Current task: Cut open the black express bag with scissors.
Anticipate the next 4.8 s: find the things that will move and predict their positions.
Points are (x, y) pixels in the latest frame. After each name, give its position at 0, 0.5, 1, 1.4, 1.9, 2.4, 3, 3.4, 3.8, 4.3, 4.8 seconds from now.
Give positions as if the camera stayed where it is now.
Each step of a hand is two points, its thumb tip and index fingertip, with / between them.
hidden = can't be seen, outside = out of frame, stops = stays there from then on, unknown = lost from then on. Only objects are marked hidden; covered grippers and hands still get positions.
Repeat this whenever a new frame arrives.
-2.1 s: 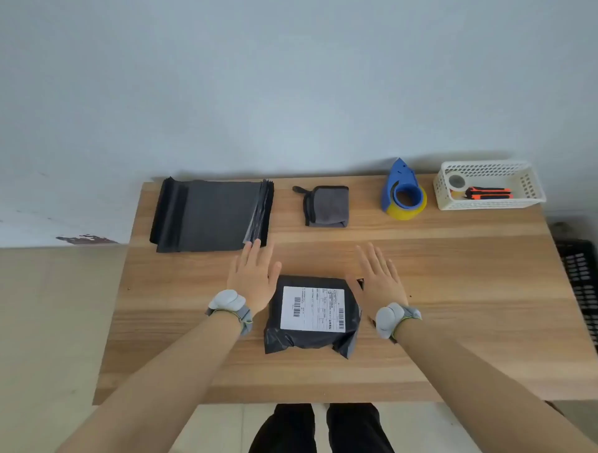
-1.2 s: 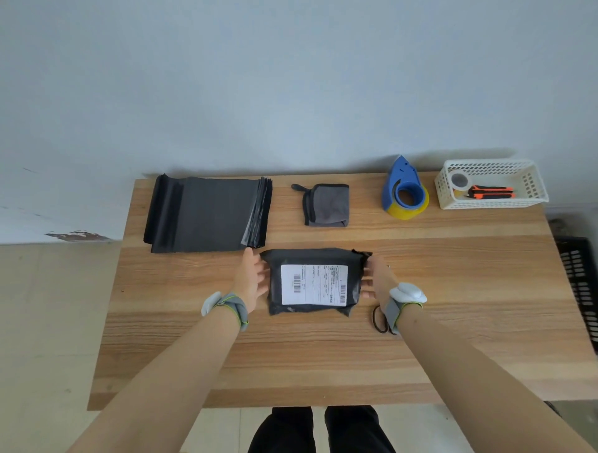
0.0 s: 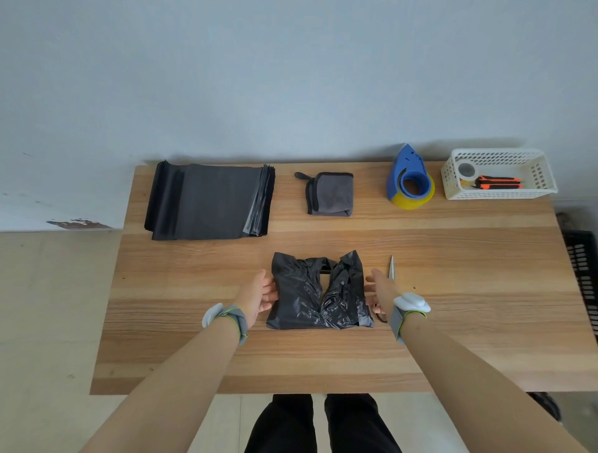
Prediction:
black plastic express bag: (319, 294) (319, 255) (311, 280) (312, 278) (313, 279) (314, 281) (314, 284) (315, 281) (315, 273) (313, 270) (318, 274)
black-handled scissors: (392, 283) (392, 283) (392, 283) (392, 283) (392, 283) (392, 283) (400, 293) (393, 297) (398, 321) (385, 333) (378, 321)
white paper shipping label: hidden hidden (312, 277) (313, 276) (313, 275) (311, 274) (312, 277) (313, 272) (312, 263) (308, 262) (315, 267)
left hand: (263, 271)/(277, 280) (245, 238)/(267, 240) (266, 285)/(272, 279) (277, 309)/(279, 321) (342, 318)/(347, 319) (344, 297)/(340, 304) (356, 308)/(352, 311) (357, 304)/(353, 306) (361, 290)/(357, 291) (354, 282)/(351, 288) (359, 290)/(354, 296)
right hand: (373, 273)/(363, 283) (395, 237)/(375, 239) (369, 275)/(360, 277) (362, 298)/(358, 297) (354, 309)/(355, 315) (360, 309)/(358, 304) (390, 308)/(403, 309) (382, 307)/(392, 321) (374, 330)/(377, 338) (365, 326)/(368, 358) (357, 320)/(359, 347)

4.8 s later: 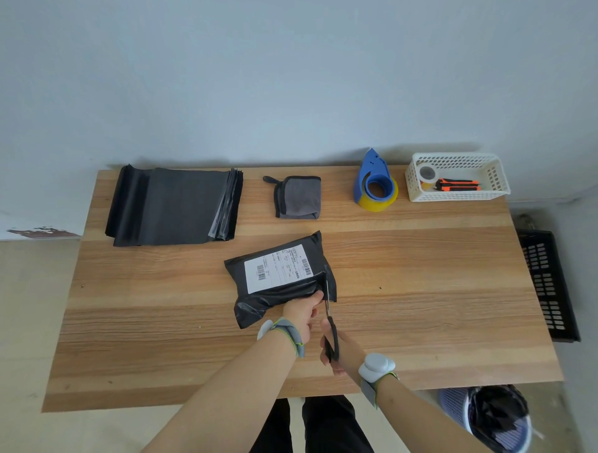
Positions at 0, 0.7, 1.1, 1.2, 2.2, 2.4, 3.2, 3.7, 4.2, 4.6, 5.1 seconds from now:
black plastic express bag: (281, 276) (282, 277) (274, 272) (273, 273) (256, 282) (255, 282) (252, 279) (261, 273) (253, 274) (260, 277) (256, 305)
black-handled scissors: (330, 319) (329, 320) (340, 328) (350, 318) (344, 295) stops
yellow package with label: hidden hidden hidden hidden hidden hidden hidden hidden (275, 296) (288, 292) hidden
white paper shipping label: (278, 269) (279, 268) (271, 264) (270, 265) (257, 276) (256, 276) (256, 272) (267, 269) (257, 272) (267, 275) (260, 297)
left hand: (324, 291)/(319, 297) (323, 292)/(319, 299) (314, 286)/(311, 293) (312, 289)/(311, 295) (290, 304)/(295, 317) (286, 304)/(293, 320) (279, 305)/(276, 318) (265, 313)/(257, 326) (247, 312)/(242, 330) (266, 315)/(270, 334) (272, 331)/(276, 362)
right hand: (322, 321)/(323, 349) (320, 326)/(326, 348) (330, 333)/(337, 351) (342, 328)/(349, 340) (297, 307)/(296, 322) (296, 304)/(299, 321) (305, 292)/(304, 302) (341, 280)/(339, 286) (367, 262)/(354, 271) (299, 309)/(295, 313) (299, 307)/(309, 291)

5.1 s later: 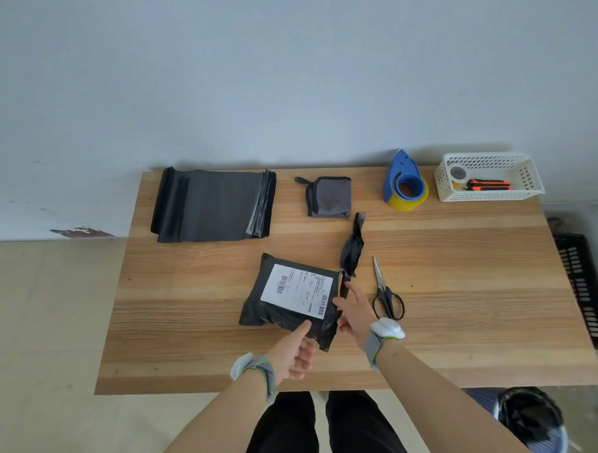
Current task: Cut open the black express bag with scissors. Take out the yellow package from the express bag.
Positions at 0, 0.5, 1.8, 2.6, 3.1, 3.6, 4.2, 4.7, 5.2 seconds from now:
black plastic express bag: (293, 299) (299, 300) (272, 308) (264, 307) (309, 303) (331, 298) (336, 294) (332, 293) (338, 292)
yellow package with label: hidden hidden (324, 299) (403, 245) (408, 257) (403, 255) (401, 256) (408, 255) (408, 255)
white paper shipping label: (297, 290) (301, 295) (273, 303) (265, 301) (311, 296) (334, 290) (338, 288) (333, 286) (340, 284)
left hand: (310, 323)/(314, 353) (271, 293)/(260, 281) (222, 300)/(227, 302) (215, 303)/(217, 304) (263, 295)/(265, 295) (284, 289)/(288, 295) (290, 285)/(292, 289) (296, 278)/(292, 288) (306, 282)/(308, 283)
right hand: (335, 301)/(343, 286) (343, 307)/(340, 317) (348, 295)/(355, 288) (420, 260)/(420, 263) (428, 272)/(426, 284) (416, 246)/(430, 244) (398, 230)/(410, 227) (371, 271)/(372, 266) (335, 283)/(334, 279)

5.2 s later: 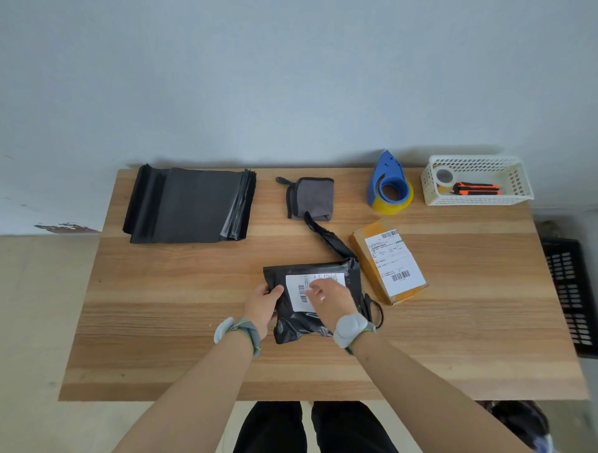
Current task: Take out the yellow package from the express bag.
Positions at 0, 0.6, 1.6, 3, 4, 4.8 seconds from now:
black plastic express bag: (313, 299) (306, 293) (307, 294) (297, 296) (293, 302) (281, 300)
white paper shipping label: (315, 290) (311, 287) (312, 290) (303, 288) (293, 294) (297, 287)
left hand: (281, 288)/(283, 290) (276, 280)/(278, 284) (278, 306)/(281, 291) (263, 299)/(267, 298) (273, 275)/(268, 299) (256, 277)/(243, 295)
right hand: (309, 290)/(310, 285) (293, 304)/(297, 306) (293, 308)/(288, 292) (313, 287)/(310, 295) (287, 277)/(294, 290) (307, 274)/(307, 292)

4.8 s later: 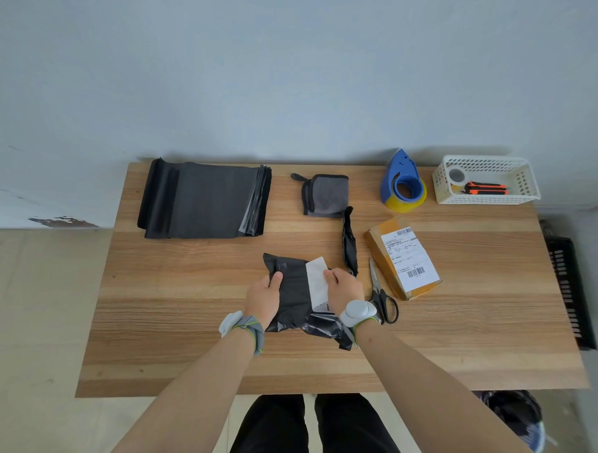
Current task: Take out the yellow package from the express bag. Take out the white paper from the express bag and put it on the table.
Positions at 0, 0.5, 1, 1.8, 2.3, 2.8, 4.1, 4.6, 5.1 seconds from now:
black plastic express bag: (303, 296) (299, 289) (283, 292) (270, 302) (266, 295) stops
white paper shipping label: (319, 283) (325, 276) (334, 278) (375, 265) (361, 262) (390, 271) (469, 223) (444, 240) (458, 237)
left hand: (278, 273)/(266, 291) (263, 268)/(266, 286) (249, 266)/(246, 288) (227, 279)/(228, 293) (321, 262)/(330, 257) (378, 250)/(385, 259) (457, 239)/(486, 225) (447, 264)/(447, 253) (438, 240)/(427, 242)
right hand: (329, 271)/(329, 287) (343, 267)/(338, 274) (355, 263)/(351, 275) (390, 254)/(390, 273) (378, 255)/(378, 270) (409, 265)/(418, 280) (503, 221)/(504, 229) (478, 253)/(479, 254) (470, 239)/(466, 250)

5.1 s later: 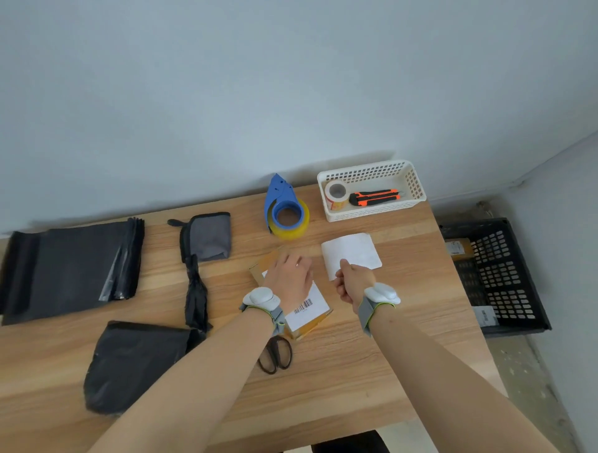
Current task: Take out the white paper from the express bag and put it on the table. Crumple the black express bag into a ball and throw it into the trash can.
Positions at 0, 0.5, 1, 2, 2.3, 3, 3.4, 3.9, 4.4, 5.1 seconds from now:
black plastic express bag: (142, 366) (142, 366) (151, 370) (160, 352) (191, 344) (421, 383) outside outside outside (500, 441)
left hand: (307, 272)/(303, 273) (149, 330)/(155, 325) (114, 377)/(116, 350) (123, 331)/(131, 320) (168, 316)/(189, 315) (444, 399)/(419, 363) outside outside outside (503, 437)/(499, 422)
right hand: (345, 263)/(339, 277) (211, 323)/(210, 328) (196, 319)/(218, 300) (168, 346)/(185, 343) (205, 344)/(211, 338) (451, 379)/(431, 365) outside outside outside outside

